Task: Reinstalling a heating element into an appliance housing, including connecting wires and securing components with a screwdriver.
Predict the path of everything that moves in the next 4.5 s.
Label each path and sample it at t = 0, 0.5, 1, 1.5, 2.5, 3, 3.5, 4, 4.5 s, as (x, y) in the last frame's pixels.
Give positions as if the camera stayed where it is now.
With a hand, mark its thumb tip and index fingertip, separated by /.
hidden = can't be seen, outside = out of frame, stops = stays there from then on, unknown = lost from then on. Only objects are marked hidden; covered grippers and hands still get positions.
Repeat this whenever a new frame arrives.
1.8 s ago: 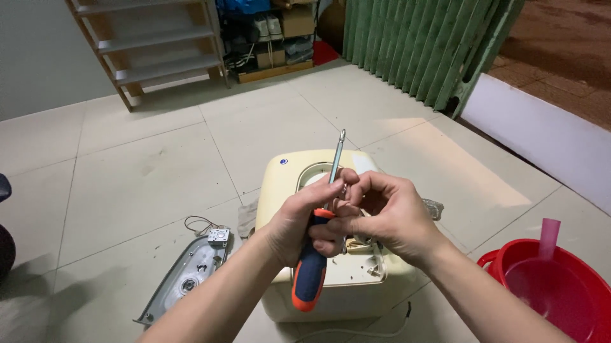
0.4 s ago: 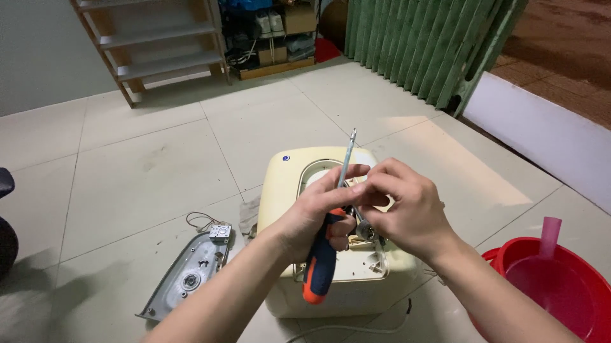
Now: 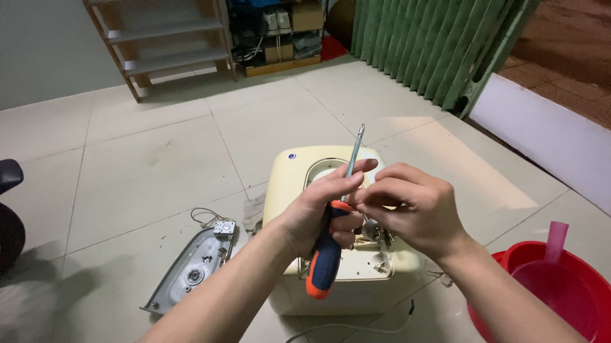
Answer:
blue and orange screwdriver handle: (327, 250) (336, 243) (330, 221) (307, 230) (386, 213) (380, 216) (390, 197) (379, 197) (367, 198)
metal screwdriver shaft: (354, 157) (339, 152) (301, 165) (292, 199) (328, 214) (350, 223) hidden hidden hidden
left hand: (361, 175)/(373, 166) (343, 158)/(366, 167) (303, 164)/(322, 174) (286, 155)/(288, 162) (373, 229)/(352, 242) (337, 229)/(323, 244) (338, 242)/(341, 235) (339, 235)/(336, 206) (341, 238)/(340, 212)
right hand: (362, 196)/(365, 200) (358, 185)/(376, 195) (304, 234)/(317, 229) (287, 251)/(293, 240) (391, 193)/(402, 200) (375, 206)/(388, 204) (357, 263)/(317, 216) (351, 217)/(331, 190) (350, 211)/(324, 180)

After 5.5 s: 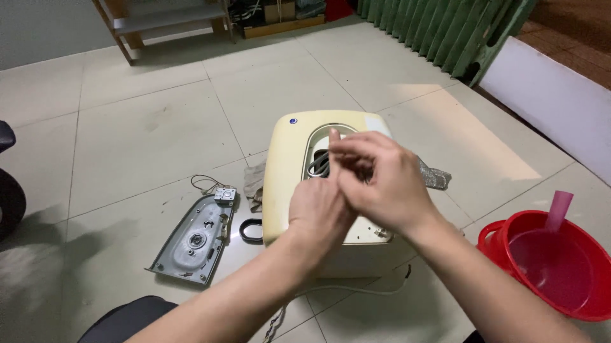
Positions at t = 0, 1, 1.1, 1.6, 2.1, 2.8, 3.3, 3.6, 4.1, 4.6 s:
blue and orange screwdriver handle: hidden hidden hidden hidden (400, 148) (385, 158) (381, 159) (378, 156) hidden hidden
left hand: (343, 203)/(341, 172) (351, 212)/(347, 211) (351, 209)/(346, 209) (337, 189)/(358, 150) (339, 184)/(352, 169) (347, 180)/(358, 137) (346, 180)/(365, 147) (343, 176)/(356, 128) (336, 170)/(341, 120) (342, 170)/(343, 119)
right hand: (345, 171)/(329, 153) (348, 167)/(344, 166) (346, 169)/(341, 165) (338, 179)/(341, 178) (342, 182)/(331, 167) (363, 156)/(350, 142) (353, 163)/(342, 147) (351, 167)/(340, 149) (341, 171)/(333, 163) (346, 166)/(338, 149)

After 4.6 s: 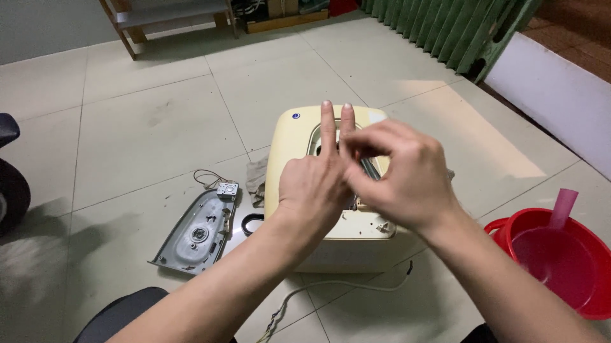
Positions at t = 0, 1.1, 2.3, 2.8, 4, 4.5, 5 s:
blue and orange screwdriver handle: hidden (374, 146) (381, 149) (382, 152) (387, 161) (388, 167) hidden
left hand: (345, 164)/(346, 113) (340, 170)/(355, 116) (352, 172)/(361, 121) (351, 177)/(360, 134) (353, 187)/(353, 187) (355, 192)/(358, 192) (354, 193)/(357, 195)
right hand: (349, 159)/(341, 142) (355, 151)/(353, 135) (361, 153)/(357, 140) (362, 156)/(360, 145) (368, 165)/(363, 161) (372, 175)/(377, 180) (374, 172)/(396, 188)

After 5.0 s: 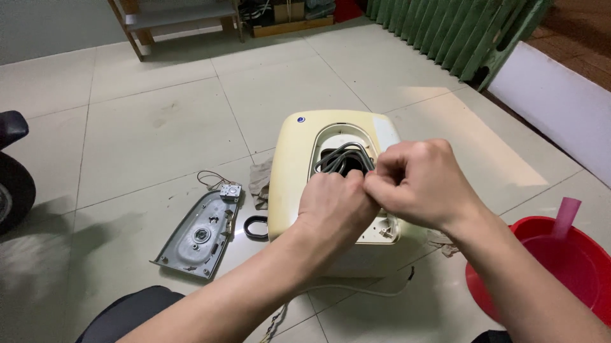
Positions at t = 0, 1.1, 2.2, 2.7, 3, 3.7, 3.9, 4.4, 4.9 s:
blue and orange screwdriver handle: hidden (433, 165) (417, 184) (414, 157) (389, 166) (377, 172) (379, 172) (346, 200) (352, 192)
metal screwdriver shaft: hidden hidden hidden (313, 115) (334, 114) (333, 133) (335, 127) (329, 178) (287, 104)
left hand: (357, 198)/(360, 200) (389, 178)/(374, 197) (384, 203)/(391, 206) (320, 111)/(323, 109) (342, 103)/(329, 94) (340, 123)/(330, 118) (360, 128)/(344, 117) (262, 72)/(288, 128) (292, 80)/(306, 140)
right hand: (379, 178)/(401, 193) (402, 170)/(423, 178) (421, 161)/(428, 185) (394, 170)/(405, 167) (373, 177)/(384, 171) (355, 183)/(373, 173) (355, 178)/(371, 176) (311, 227)/(347, 225) (320, 212)/(349, 224)

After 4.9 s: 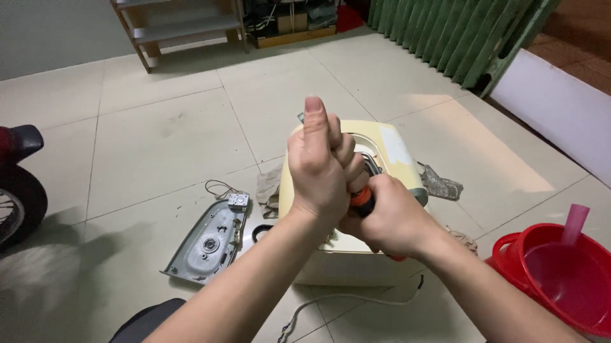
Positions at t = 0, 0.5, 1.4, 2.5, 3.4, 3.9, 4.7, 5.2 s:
blue and orange screwdriver handle: (364, 202) (362, 205) (403, 170) (436, 206) (427, 217) (457, 197) (401, 220) (394, 215)
metal screwdriver shaft: (302, 118) (337, 180) (419, 101) (471, 106) (466, 124) (522, 108) (428, 129) (432, 129)
left hand: (308, 97)/(321, 154) (256, 80)/(282, 138) (417, 167)/(406, 141) (403, 183)/(431, 171) (395, 176)/(384, 212) (429, 232)/(436, 244) (400, 211)/(404, 222) (391, 172)/(379, 199)
right hand: (333, 222)/(361, 234) (353, 217)/(372, 223) (362, 204)/(373, 198) (404, 199)/(425, 180) (396, 214)/(428, 190) (430, 193)/(451, 185) (376, 184)/(366, 187) (374, 171)/(374, 184)

